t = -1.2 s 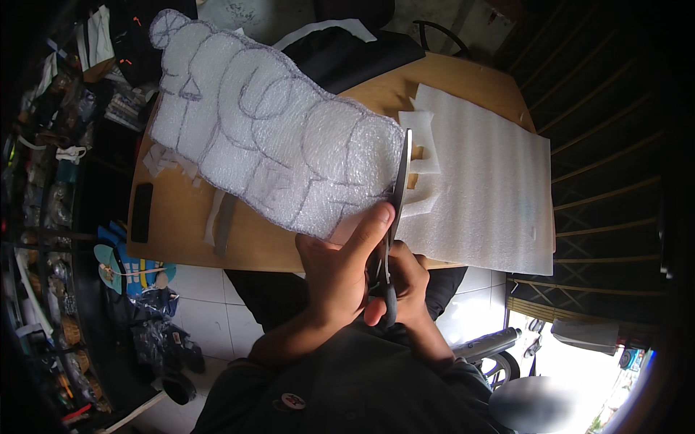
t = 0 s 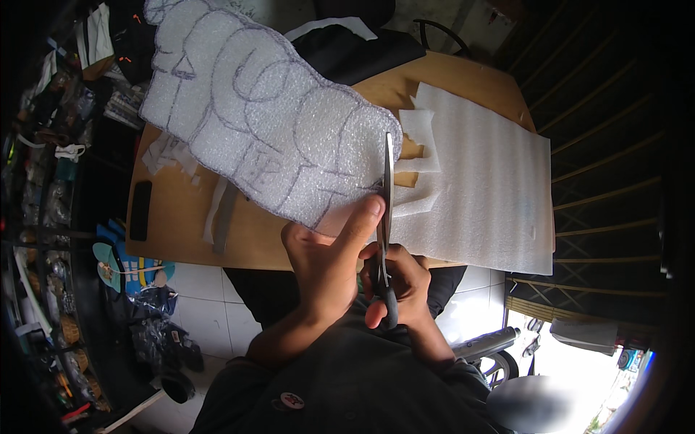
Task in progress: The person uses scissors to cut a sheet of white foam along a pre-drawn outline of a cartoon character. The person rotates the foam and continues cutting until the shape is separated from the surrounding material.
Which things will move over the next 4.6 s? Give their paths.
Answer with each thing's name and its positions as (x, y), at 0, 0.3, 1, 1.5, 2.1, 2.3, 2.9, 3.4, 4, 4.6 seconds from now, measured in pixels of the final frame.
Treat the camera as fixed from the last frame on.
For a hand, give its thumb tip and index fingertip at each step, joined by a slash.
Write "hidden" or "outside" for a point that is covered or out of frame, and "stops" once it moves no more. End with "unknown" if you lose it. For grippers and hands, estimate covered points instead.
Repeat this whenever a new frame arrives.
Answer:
white foam cutout with drawn outline: (271, 117) (258, 125) (258, 116) (321, 101) (352, 140) (353, 141) (331, 130) (322, 122) (310, 121) (414, 178)
black-handled scissors: (383, 244) (381, 249) (377, 247) (392, 253) (397, 249) (392, 246) (404, 246) (412, 246) (411, 249) (461, 217)
left hand: (370, 200)/(369, 204) (369, 201)/(368, 205) (347, 209)/(349, 200) (354, 203)/(354, 206) (354, 199)/(355, 208) (359, 200)/(365, 210) (381, 213)/(385, 214) (400, 221)/(394, 208) (401, 226)/(391, 213) (356, 253)/(365, 213)
right hand: (364, 327)/(367, 253) (360, 338)/(364, 251) (362, 332)/(361, 254) (389, 325)/(384, 264) (386, 317)/(392, 255) (381, 312)/(387, 254) (397, 316)/(394, 255) (400, 318)/(403, 256) (384, 303)/(401, 255) (424, 252)/(430, 219)

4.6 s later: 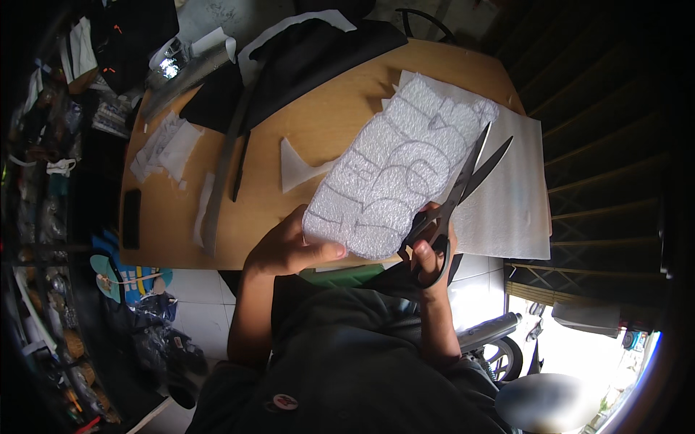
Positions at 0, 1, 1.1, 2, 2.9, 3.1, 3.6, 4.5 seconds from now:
white foam cutout with drawn outline: (397, 168) (344, 118) (344, 113) (330, 118) (307, 84) (287, 77) (160, 110) (156, 145)
black-handled scissors: (450, 206) (412, 200) (393, 212) (383, 222) (384, 213) (387, 209) (397, 209) (404, 212)
left hand: (341, 249)/(350, 208) (316, 159)/(310, 144) (315, 160)/(304, 144) (288, 131)/(290, 137) (260, 94)/(264, 99) (246, 94)/(247, 93) (139, 139)/(136, 138) (190, 155)/(178, 143)
right hand: (413, 244)/(418, 209) (399, 234)/(384, 206) (378, 253)/(368, 221) (366, 261)/(366, 233) (367, 244)/(373, 225) (374, 236)/(375, 222) (393, 233)/(382, 219) (402, 234)/(388, 219)

